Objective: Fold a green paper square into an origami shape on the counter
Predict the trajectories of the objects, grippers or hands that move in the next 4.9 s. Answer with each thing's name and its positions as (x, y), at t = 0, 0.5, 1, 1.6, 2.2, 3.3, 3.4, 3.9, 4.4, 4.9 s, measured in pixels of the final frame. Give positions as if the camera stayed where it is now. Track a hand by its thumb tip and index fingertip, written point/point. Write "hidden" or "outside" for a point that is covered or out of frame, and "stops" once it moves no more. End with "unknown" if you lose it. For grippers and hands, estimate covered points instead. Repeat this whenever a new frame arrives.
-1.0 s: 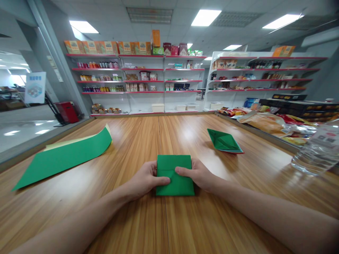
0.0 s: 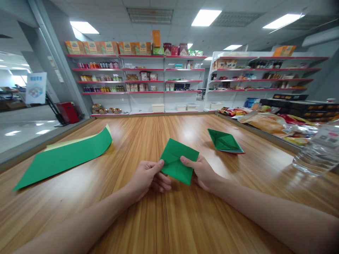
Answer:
folded green paper square: (179, 161) (179, 160) (171, 163) (160, 171) (159, 169) (165, 174) (166, 176) (170, 171) (168, 168) (170, 174)
left hand: (165, 161)/(168, 178) (165, 161)/(164, 177) (165, 162)/(166, 160) (156, 157)/(162, 160) (153, 157)/(160, 159) (165, 178)/(171, 160) (165, 173)/(166, 150) (166, 167)/(171, 163) (164, 167)/(169, 163) (170, 175)/(172, 175)
right hand: (182, 158)/(177, 155) (181, 157)/(177, 154) (185, 152)/(181, 145) (178, 176)/(166, 169) (179, 187)/(163, 179) (176, 181)/(168, 179) (177, 177)/(169, 176) (178, 164)/(172, 165) (178, 160)/(172, 162) (174, 173)/(175, 161)

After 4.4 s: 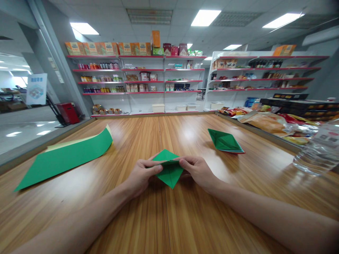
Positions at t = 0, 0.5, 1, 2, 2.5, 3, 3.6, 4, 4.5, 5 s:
folded green paper square: (169, 168) (171, 174) (170, 178) (168, 182) (169, 179) (168, 183) (168, 179) (169, 179) (171, 183) (173, 182)
left hand: (165, 167)/(169, 164) (171, 175)/(172, 175) (168, 170)/(170, 181) (168, 177)/(172, 169) (168, 173)/(170, 177) (167, 170)/(167, 178) (167, 168)/(163, 179) (169, 169)/(164, 180) (169, 169)/(166, 181) (170, 172)/(166, 184)
right hand: (179, 160)/(172, 162) (175, 173)/(175, 161) (180, 165)/(175, 171) (180, 170)/(178, 177) (178, 170)/(175, 161) (179, 168)/(178, 173) (180, 164)/(179, 158) (179, 167)/(179, 168) (184, 162)/(191, 177) (182, 168)/(179, 177)

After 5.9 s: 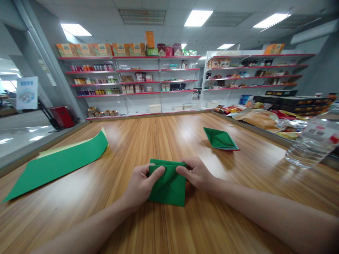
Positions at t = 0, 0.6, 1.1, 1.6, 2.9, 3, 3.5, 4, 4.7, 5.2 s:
folded green paper square: (167, 183) (168, 181) (167, 181) (168, 186) (169, 207) (168, 203) (168, 189) (170, 172) (175, 172) (175, 171)
left hand: (166, 168)/(160, 182) (169, 176)/(170, 175) (167, 170)/(167, 176) (166, 170)/(163, 183) (165, 180)/(164, 193) (164, 175)/(164, 188) (161, 164)/(168, 172) (163, 166)/(161, 166) (163, 164)/(160, 167) (165, 166)/(161, 158)
right hand: (176, 167)/(187, 177) (173, 169)/(173, 165) (174, 166)/(175, 164) (178, 161)/(186, 178) (173, 184)/(193, 220) (175, 169)/(189, 204) (171, 174)/(176, 175) (171, 171)/(171, 166) (176, 160)/(173, 163) (176, 162)/(175, 168)

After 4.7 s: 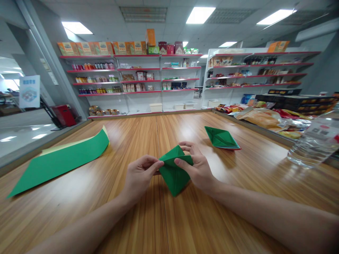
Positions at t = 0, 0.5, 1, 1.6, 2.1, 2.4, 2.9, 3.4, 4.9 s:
left hand: (163, 162)/(161, 165) (165, 164)/(162, 156) (164, 163)/(155, 171) (167, 164)/(169, 162) (167, 163)/(169, 163) (166, 163)/(169, 165) (164, 163)/(169, 162) (168, 165)/(173, 165) (166, 164)/(174, 171)
right hand: (176, 159)/(174, 161) (177, 160)/(175, 166) (177, 159)/(175, 166) (177, 160)/(176, 167) (176, 162)/(175, 165) (175, 163)/(176, 170) stops

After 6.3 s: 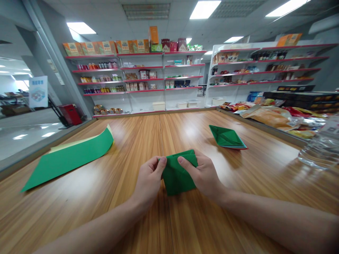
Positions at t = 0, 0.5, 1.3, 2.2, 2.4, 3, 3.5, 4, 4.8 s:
folded green paper square: (180, 172) (178, 174) (171, 175) (175, 176) (175, 176) (177, 176) (177, 174) (178, 179) (173, 157)
left hand: (167, 157)/(168, 166) (166, 156)/(168, 165) (169, 161)/(171, 166) (170, 161)/(175, 163) (171, 163)/(176, 165) (170, 164)/(163, 170) (171, 163)/(162, 161) (173, 164)/(165, 175) (165, 157)/(167, 162)
right hand: (180, 157)/(180, 167) (178, 160)/(182, 171) (177, 163)/(178, 162) (180, 158)/(181, 168) (177, 164)/(172, 168) (175, 169)/(170, 166) (177, 169)/(172, 169) (175, 169)/(171, 168) (179, 159)/(173, 157)

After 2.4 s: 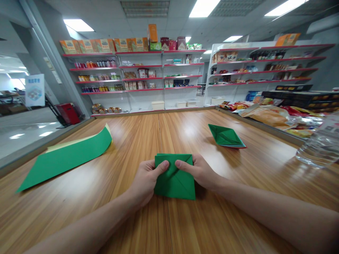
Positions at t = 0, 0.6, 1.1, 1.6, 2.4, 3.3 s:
folded green paper square: (175, 176) (176, 175) (176, 174) (177, 178) (172, 156) (172, 155)
left hand: (171, 162)/(175, 164) (170, 163)/(162, 169) (170, 162)/(161, 160) (172, 163)/(164, 174) (164, 156)/(166, 161) (168, 161)/(169, 165)
right hand: (176, 163)/(171, 167) (174, 168)/(169, 166) (176, 168)/(172, 168) (174, 168)/(170, 168) (178, 158)/(172, 156) (175, 167)/(182, 178)

